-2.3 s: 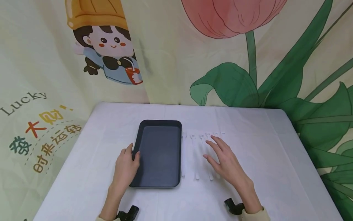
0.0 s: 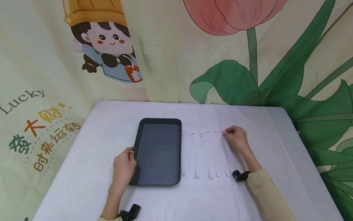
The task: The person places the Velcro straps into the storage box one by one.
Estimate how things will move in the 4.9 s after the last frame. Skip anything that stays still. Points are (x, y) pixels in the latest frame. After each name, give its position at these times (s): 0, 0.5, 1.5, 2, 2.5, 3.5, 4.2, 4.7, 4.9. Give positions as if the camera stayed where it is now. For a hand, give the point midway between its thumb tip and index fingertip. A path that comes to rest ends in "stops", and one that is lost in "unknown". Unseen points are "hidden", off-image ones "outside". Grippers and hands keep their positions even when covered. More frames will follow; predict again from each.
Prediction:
white Velcro strap: (229, 153) (231, 154) (234, 157) (230, 161) (220, 163) (198, 160) (187, 159) (173, 152) (166, 152)
right hand: (215, 132) (218, 131) (223, 132) (220, 133) (211, 134) (193, 129) (182, 128) (169, 124) (163, 123)

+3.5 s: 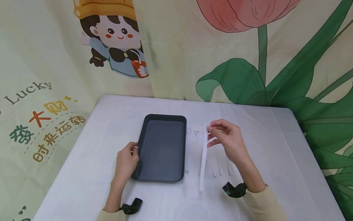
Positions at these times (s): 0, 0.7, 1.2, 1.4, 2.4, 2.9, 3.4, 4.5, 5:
white Velcro strap: (204, 158) (193, 156) (179, 149) (172, 148) (147, 147) (142, 149) (141, 154) stops
right hand: (199, 127) (189, 125) (175, 121) (169, 120) (144, 123) (139, 126) (138, 131) (138, 129) (140, 127)

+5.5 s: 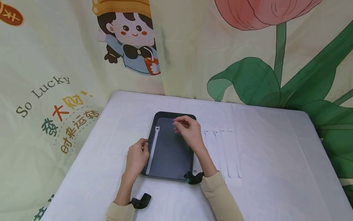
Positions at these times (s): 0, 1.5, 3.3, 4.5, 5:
white Velcro strap: (196, 161) (196, 161) (197, 144) (192, 143) (174, 144)
right hand: (165, 121) (189, 123) (183, 120) (179, 118) (165, 119)

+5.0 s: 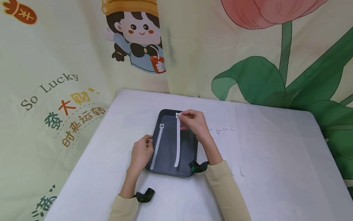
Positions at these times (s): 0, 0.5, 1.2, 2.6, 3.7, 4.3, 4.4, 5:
white Velcro strap: (179, 140) (169, 142) (162, 145) stops
right hand: (170, 116) (163, 119) (157, 124) (167, 122) (191, 120) (202, 119) (202, 119) (199, 123)

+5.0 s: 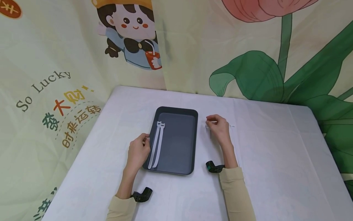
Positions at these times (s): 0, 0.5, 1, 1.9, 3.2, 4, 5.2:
white Velcro strap: (210, 148) (210, 148) (210, 148) (209, 148) (209, 147) (209, 148) (195, 150)
right hand: (197, 120) (196, 120) (194, 122) (194, 126) (195, 127) (196, 124) (187, 122)

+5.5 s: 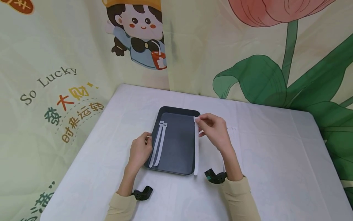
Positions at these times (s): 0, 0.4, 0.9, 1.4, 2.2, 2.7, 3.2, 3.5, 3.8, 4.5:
white Velcro strap: (197, 146) (190, 143) (184, 141) (177, 140) (169, 143) (168, 146) stops
right hand: (187, 120) (181, 117) (176, 115) (170, 116) (164, 121) (162, 126) (161, 127) (162, 126) (165, 125) (177, 123)

